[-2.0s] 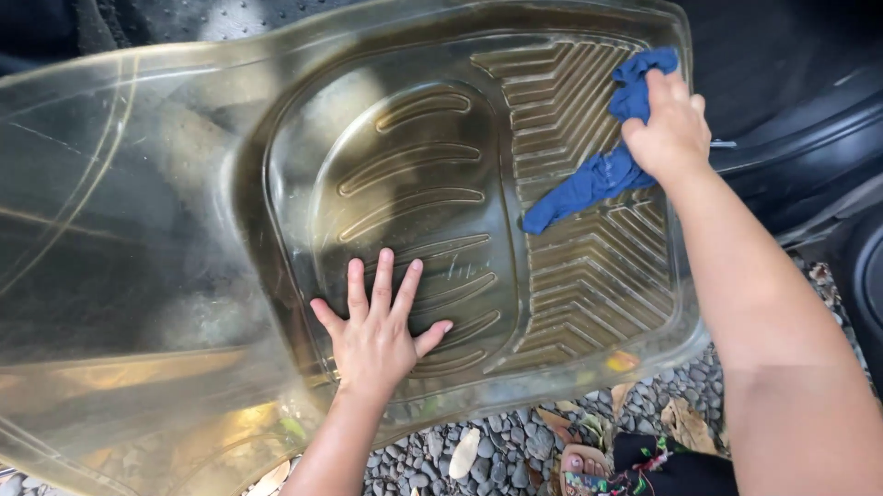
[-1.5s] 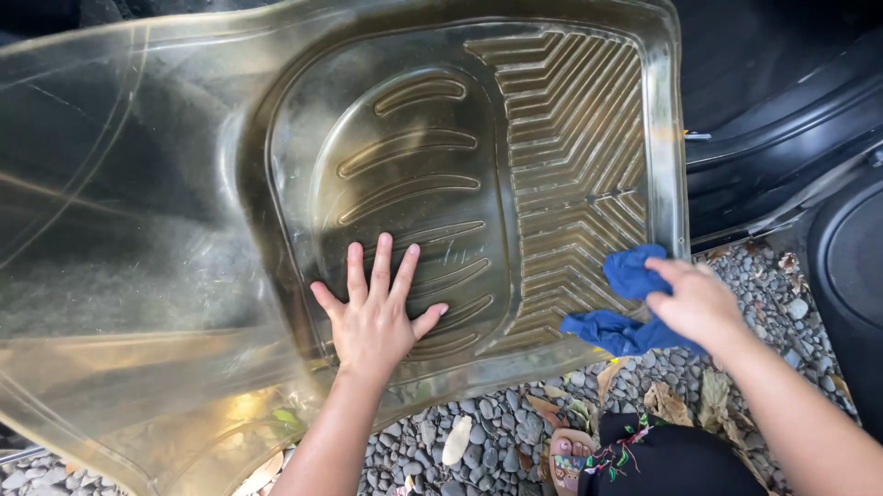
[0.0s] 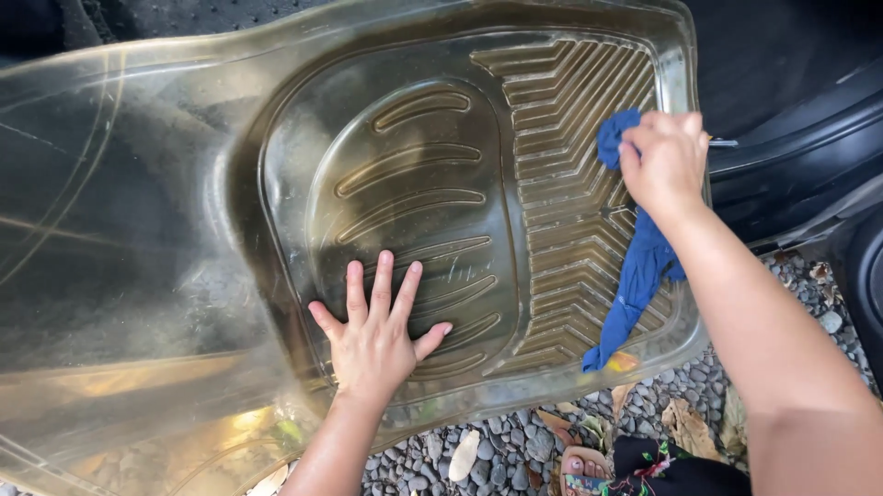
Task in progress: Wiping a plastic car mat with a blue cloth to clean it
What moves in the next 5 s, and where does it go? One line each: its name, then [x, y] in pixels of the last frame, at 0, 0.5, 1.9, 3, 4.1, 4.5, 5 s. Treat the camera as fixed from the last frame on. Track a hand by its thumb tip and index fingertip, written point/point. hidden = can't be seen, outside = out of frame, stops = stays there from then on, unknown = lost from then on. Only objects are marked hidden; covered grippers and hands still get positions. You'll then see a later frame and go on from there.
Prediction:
blue cloth: [643, 245] [641, 249] [647, 226] [642, 246] [630, 245] [639, 236] [655, 205]
right hand: [627, 140]/[626, 136] [624, 148]/[613, 138] [578, 183]/[584, 170] [616, 121]/[612, 112] [603, 96]/[599, 97] [619, 79]/[616, 80] [573, 139]/[571, 141]

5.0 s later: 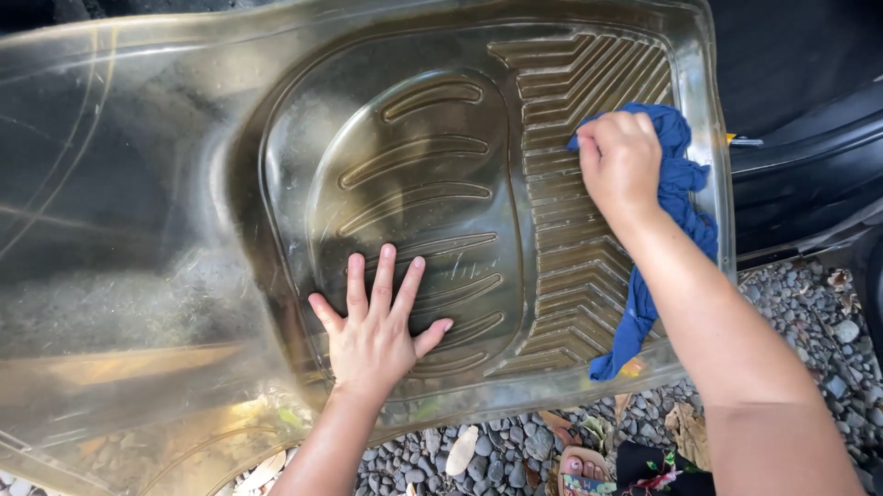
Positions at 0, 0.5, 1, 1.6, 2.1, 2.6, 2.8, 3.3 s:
blue cloth: [669, 207] [617, 218] [613, 220] [606, 229] [608, 225] [607, 197] [579, 210] [604, 261]
right hand: [585, 135]/[583, 137] [520, 131]/[514, 127] [612, 79]/[609, 74] [586, 110]/[581, 110] [576, 114]/[572, 117] [510, 104]/[509, 95] [590, 82]/[590, 73] [448, 234]/[440, 234]

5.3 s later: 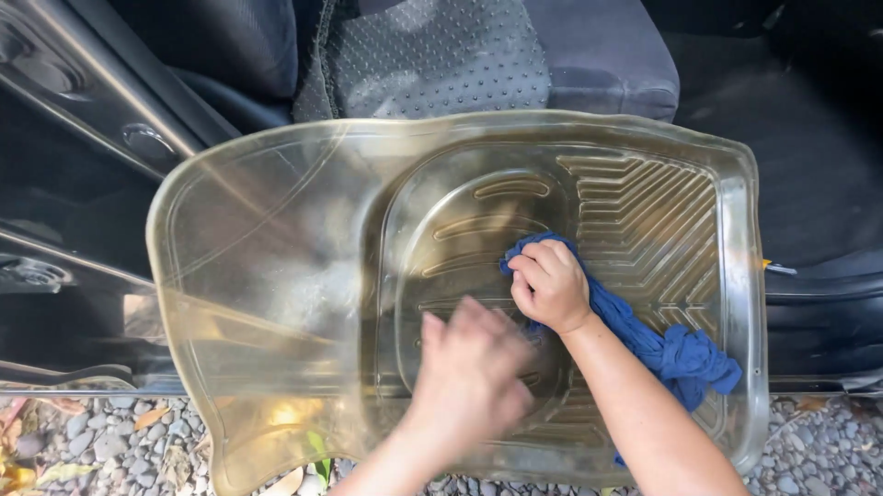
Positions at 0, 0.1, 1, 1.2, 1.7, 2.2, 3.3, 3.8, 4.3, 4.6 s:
blue cloth: [632, 328] [635, 330] [589, 305] [591, 307] [600, 314] [600, 308] [645, 344] [694, 203] [557, 240] [584, 235]
translucent plastic car mat: [441, 292] [442, 293] [427, 288] [422, 289] [428, 290] [430, 292] [430, 277] stops
left hand: [502, 380]/[512, 357] [494, 367]/[498, 313] [494, 350]/[493, 303] stops
right hand: [529, 263]/[517, 260] [527, 265]/[516, 261] [624, 192]/[629, 183] [630, 187]/[635, 177] [601, 194]/[605, 185] [646, 197]/[644, 191] [645, 372]/[698, 342] [728, 215]/[741, 188] [524, 278]/[528, 243] [557, 268]/[568, 243]

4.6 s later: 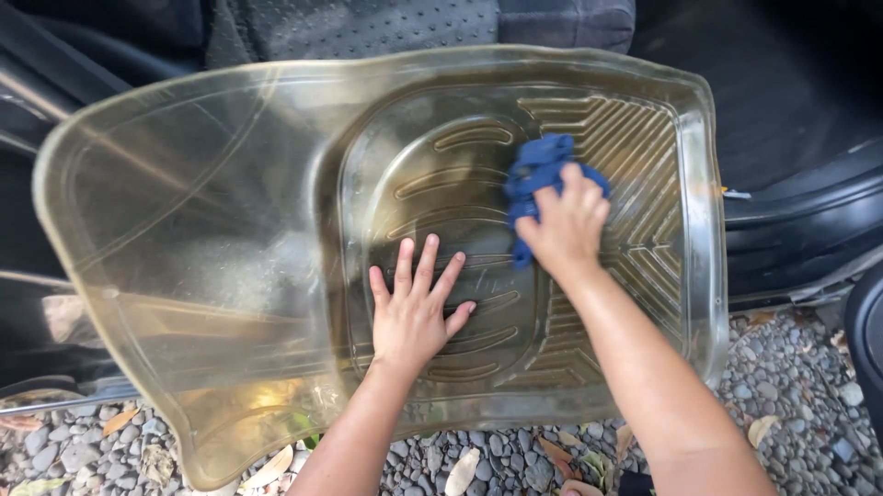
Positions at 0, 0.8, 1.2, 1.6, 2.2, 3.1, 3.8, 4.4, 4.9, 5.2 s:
blue cloth: [546, 179] [557, 173] [551, 170] [610, 102] [574, 150] [467, 226] [469, 87] [453, 278] [615, 333] [723, 334]
translucent plastic car mat: [389, 245] [425, 245] [425, 247] [477, 158] [463, 169] [479, 157] [474, 156] [488, 172] [492, 181] [483, 178]
left hand: [471, 305]/[460, 257] [336, 357]/[342, 352] [428, 434]/[478, 398] [487, 381]/[497, 317] [477, 376]/[501, 313] [484, 377]/[498, 311] [494, 412]/[496, 388] [431, 351]/[487, 335] [492, 349]/[498, 361] [484, 355]/[492, 361]
right hand: [522, 216]/[531, 189] [544, 202]/[552, 176] [542, 208]/[549, 177] [562, 135]/[597, 102] [541, 198]/[555, 169] [470, 273]/[458, 247] [453, 147]/[448, 95] [454, 324]/[441, 302] [627, 373]/[617, 344] [701, 329]/[736, 317]

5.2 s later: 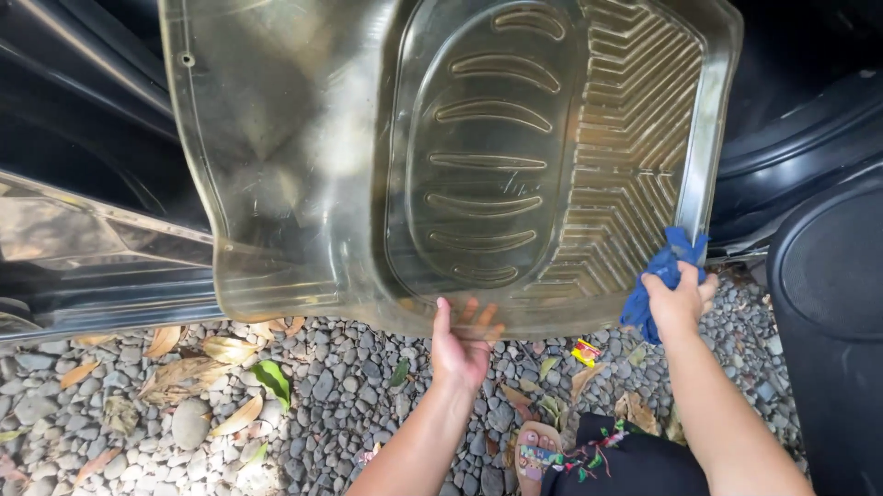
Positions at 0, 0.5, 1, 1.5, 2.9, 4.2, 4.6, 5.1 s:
blue cloth: [662, 280] [686, 268] [646, 227] [618, 183] [504, 283] [517, 167] [544, 181] [578, 196]
translucent plastic car mat: [441, 131] [408, 145] [309, 134] [280, 142] [291, 160] [283, 165] stops
left hand: [442, 297]/[450, 305] [491, 347]/[474, 333] [434, 331]/[420, 317] [474, 266]/[470, 241] [439, 208]/[433, 165] stops
right hand: [643, 275]/[674, 264] [691, 267]/[713, 260] [653, 224]/[675, 219] [614, 175]/[639, 174] [492, 295]/[482, 274] [525, 168]/[535, 131] [536, 183]/[553, 147] [590, 174]/[607, 172]

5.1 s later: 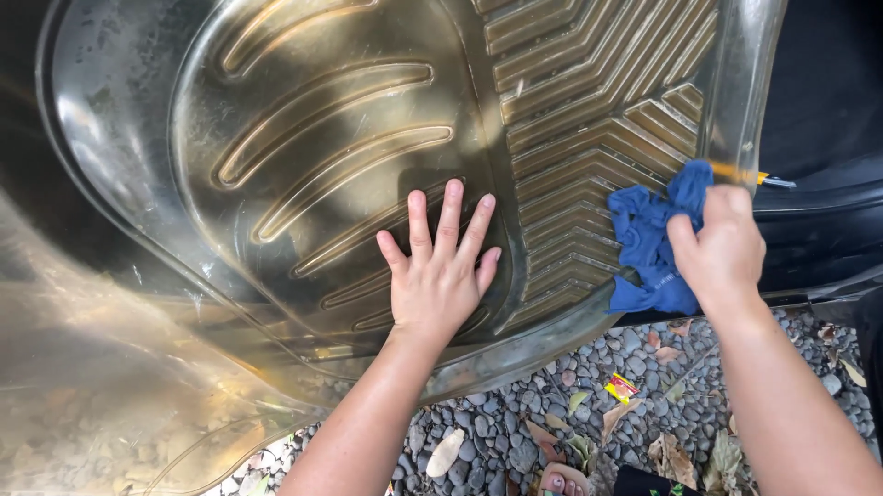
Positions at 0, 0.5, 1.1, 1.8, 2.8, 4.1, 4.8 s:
blue cloth: [658, 237] [647, 221] [632, 212] [636, 187] [637, 174] [587, 145] [538, 163]
right hand: [680, 214]/[699, 212] [669, 195]/[685, 175] [678, 177]/[689, 159] [664, 153]/[675, 116] [661, 133]/[674, 96] [617, 103]/[604, 82] [533, 141]/[527, 122]

